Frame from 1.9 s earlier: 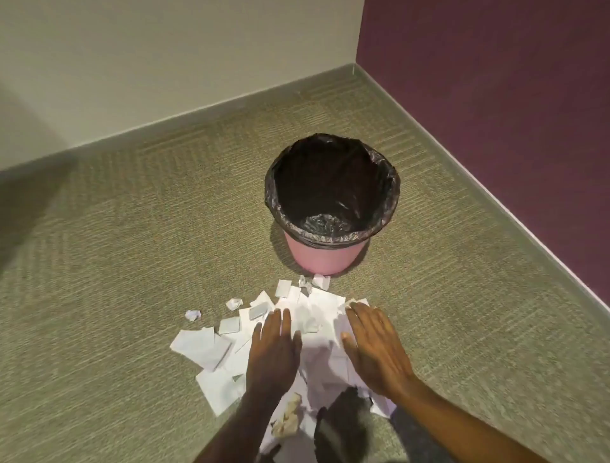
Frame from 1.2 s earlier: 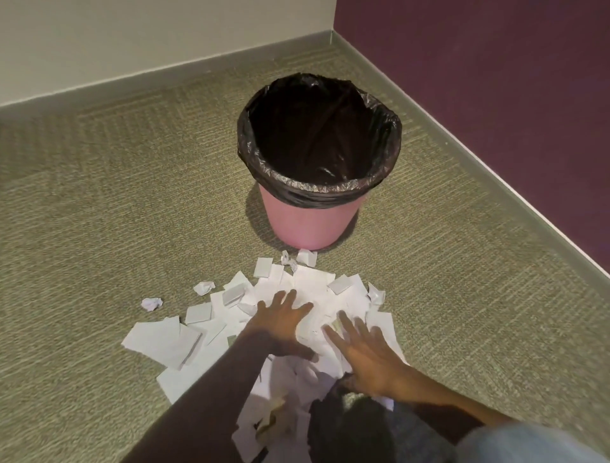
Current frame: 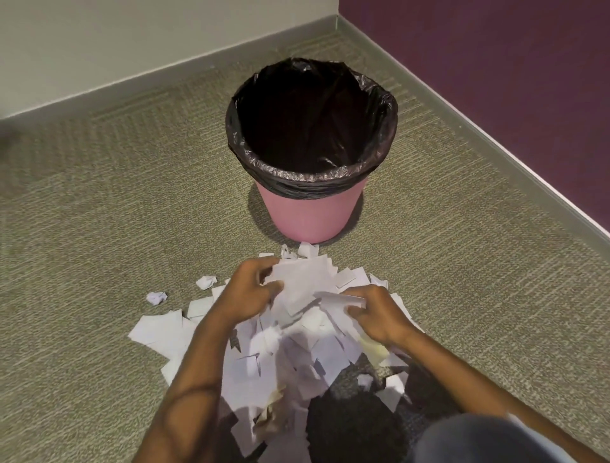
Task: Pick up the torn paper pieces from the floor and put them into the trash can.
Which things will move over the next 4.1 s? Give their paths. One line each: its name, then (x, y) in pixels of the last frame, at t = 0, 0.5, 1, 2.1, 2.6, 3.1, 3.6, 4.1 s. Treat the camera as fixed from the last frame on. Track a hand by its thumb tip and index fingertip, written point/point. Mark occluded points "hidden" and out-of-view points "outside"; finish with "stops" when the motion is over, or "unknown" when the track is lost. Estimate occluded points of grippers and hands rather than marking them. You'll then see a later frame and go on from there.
bunch of white paper pieces: (300, 282) outside hidden hidden hidden hidden hidden hidden
bunch of white paper pieces with a yellow strip: (351, 323) (348, 324) (401, 143) hidden hidden hidden hidden hidden
left hand: (279, 284)/(283, 275) (209, 8)/outside (263, 41)/(263, 35) (306, 329)/(301, 284) (301, 324)/(297, 291) (283, 330)/(254, 276) (256, 303)/(260, 283) (251, 291)/(258, 282)
right hand: (347, 307)/(339, 299) (336, 302)/(329, 298) (387, 142)/(384, 120) (327, 105)/(318, 105) (326, 318)/(320, 282) (297, 350)/(305, 319) (319, 326)/(306, 298) (310, 294)/(302, 273)

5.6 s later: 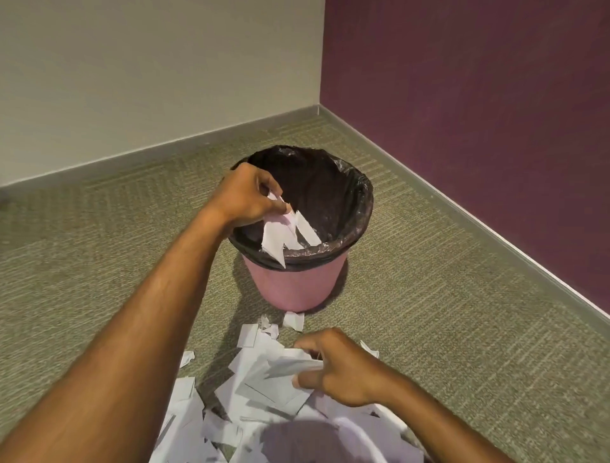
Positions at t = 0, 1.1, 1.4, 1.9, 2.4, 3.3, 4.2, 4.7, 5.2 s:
small bunch of white paper pieces: hidden hidden hidden hidden hidden (314, 432) (295, 352) (265, 185) hidden
large bunch of white paper pieces: hidden (347, 388) (347, 388) (347, 388) (329, 407) (333, 405) (343, 384) (327, 209) (306, 207)
left hand: (288, 210)/(280, 198) outside/(281, 409) (281, 460)/(282, 417) (328, 427)/(312, 376) outside/(294, 430) outside/(276, 456) (276, 356)/(264, 373) (274, 207)/(267, 200) (208, 163)/(206, 181)
right hand: (296, 375)/(317, 368) (319, 197)/(317, 195) (367, 365)/(369, 335) outside/(352, 392) (340, 431)/(334, 375) (338, 404)/(339, 388) (334, 359)/(348, 358) (343, 201)/(346, 187) (319, 193)/(322, 203)

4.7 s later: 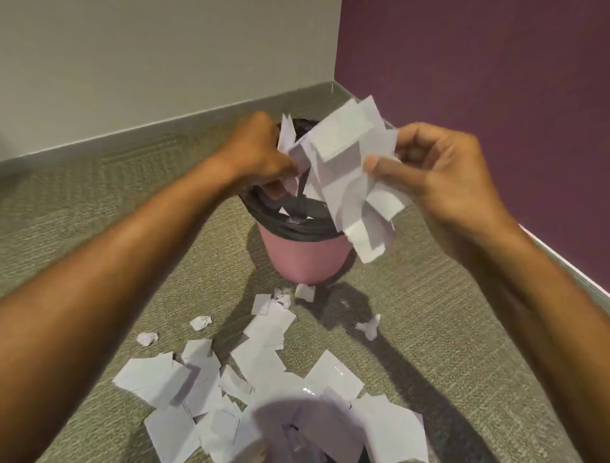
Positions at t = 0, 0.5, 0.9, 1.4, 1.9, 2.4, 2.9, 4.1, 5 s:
large bunch of white paper pieces: (351, 174) (324, 178) hidden hidden hidden hidden hidden hidden hidden
bunch of white paper pieces: hidden hidden hidden hidden hidden (251, 444) (233, 387) hidden hidden
small bunch of white paper scraps: hidden hidden hidden hidden hidden (279, 412) (275, 352) (332, 172) hidden
left hand: (296, 175)/(289, 168) (233, 130)/(230, 148) (221, 140)/(224, 144) (268, 442)/(253, 379) (253, 447)/(250, 398) (242, 438)/(247, 423) (225, 381)/(220, 372) (232, 139)/(232, 177) (293, 345)/(267, 318)
right hand: (366, 166)/(369, 153) (337, 165)/(339, 175) (304, 181)/(306, 201) outside/(271, 399) (293, 451)/(257, 399) (287, 408)/(274, 404) (273, 360)/(275, 350) (332, 179)/(332, 172) (331, 436)/(319, 363)

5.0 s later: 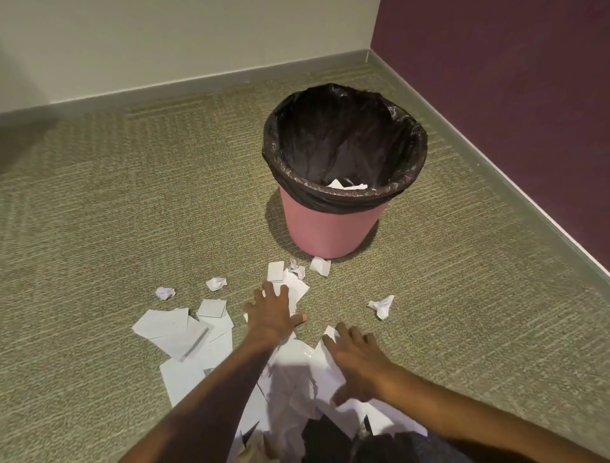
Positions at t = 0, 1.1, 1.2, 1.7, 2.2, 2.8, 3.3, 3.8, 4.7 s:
folded white paper scraps: (287, 304) (287, 304) (287, 304) (287, 304) (287, 304) (320, 294) (314, 308) (349, 107) hidden
twisted white paper scrap: (382, 306) (382, 306) (382, 306) (382, 306) (382, 306) (387, 304) (374, 272) (369, 152) hidden
left hand: (305, 314)/(281, 287) (294, 308)/(284, 296) (304, 316)/(284, 303) (266, 363)/(289, 322) (277, 329)/(283, 327) (306, 305)/(310, 293) (300, 311)/(301, 310) (335, 108)/(345, 95) (273, 282)/(261, 280)
right hand: (334, 402)/(328, 334) (323, 366)/(316, 330) (313, 379)/(309, 332) (308, 421)/(297, 374) (318, 340)/(320, 348) (384, 324)/(372, 321) (359, 269)/(358, 266) (357, 152)/(357, 139) (349, 371)/(338, 332)

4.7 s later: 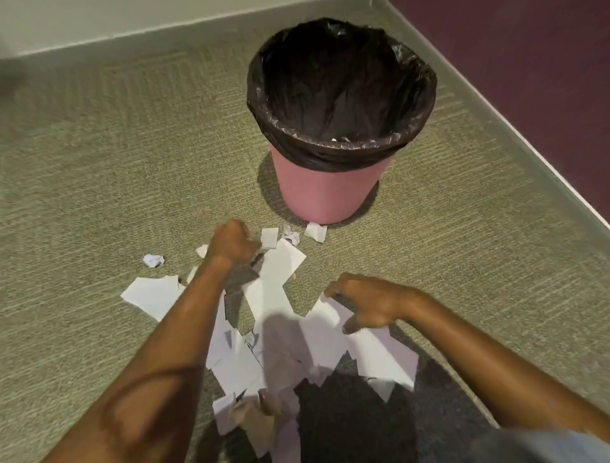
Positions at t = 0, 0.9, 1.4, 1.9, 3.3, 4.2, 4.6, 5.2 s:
white paper sheets: (281, 263) (281, 263) (281, 263) (287, 261) (293, 270) (327, 35) hidden hidden
large white paper pieces: (383, 355) (383, 355) (383, 355) (383, 355) (361, 351) (378, 350) (375, 320) (379, 17)
left hand: (264, 249)/(252, 247) (281, 317)/(271, 266) (287, 301)/(272, 254) (282, 298)/(280, 258) (282, 284)/(284, 256) (336, 44)/(317, 13) (229, 47)/(227, 47) (291, 250)/(273, 217)
right hand: (343, 337)/(333, 298) (314, 346)/(326, 301) (320, 333)/(323, 301) (329, 316)/(331, 311) (375, 351)/(360, 332) (381, 330)/(367, 316) (367, 310)/(359, 292) (388, 42)/(390, 8)

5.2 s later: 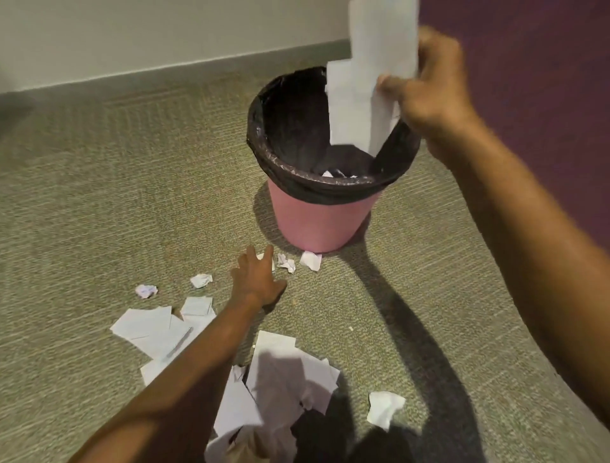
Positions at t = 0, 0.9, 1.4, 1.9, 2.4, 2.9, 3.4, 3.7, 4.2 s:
small folded paper square: (264, 261) (271, 270) (275, 275) (273, 299) (215, 274) (213, 288) (314, 101) hidden hidden
crumpled white paper scrap: (311, 261) (311, 261) (311, 261) (303, 267) (292, 289) (271, 289) (364, 91) hidden hidden
small crumpled paper ball: (201, 281) (201, 281) (201, 281) (201, 281) (207, 265) (208, 279) (305, 69) hidden hidden
small crinkled paper scrap: (286, 263) (293, 260) (283, 283) (268, 288) hidden hidden hidden hidden hidden
torn white paper scrap: (384, 408) (369, 417) (342, 300) (325, 299) (307, 298) (286, 296) (381, 121) hidden hidden
left hand: (286, 279)/(269, 247) (282, 273)/(294, 262) (276, 289)/(280, 276) (260, 303)/(271, 295) (211, 271)/(210, 264) (209, 281)/(207, 277) (311, 104)/(317, 78) (318, 126)/(324, 105) (191, 309)/(192, 314)
right hand: (377, 93)/(378, 65) (377, 423)/(362, 393) (331, 289)/(329, 280) (318, 271)/(309, 263) (292, 300)/(295, 293) (271, 302)/(279, 301) (355, 115)/(359, 118) (349, 114)/(348, 124) (273, 361)/(259, 334)

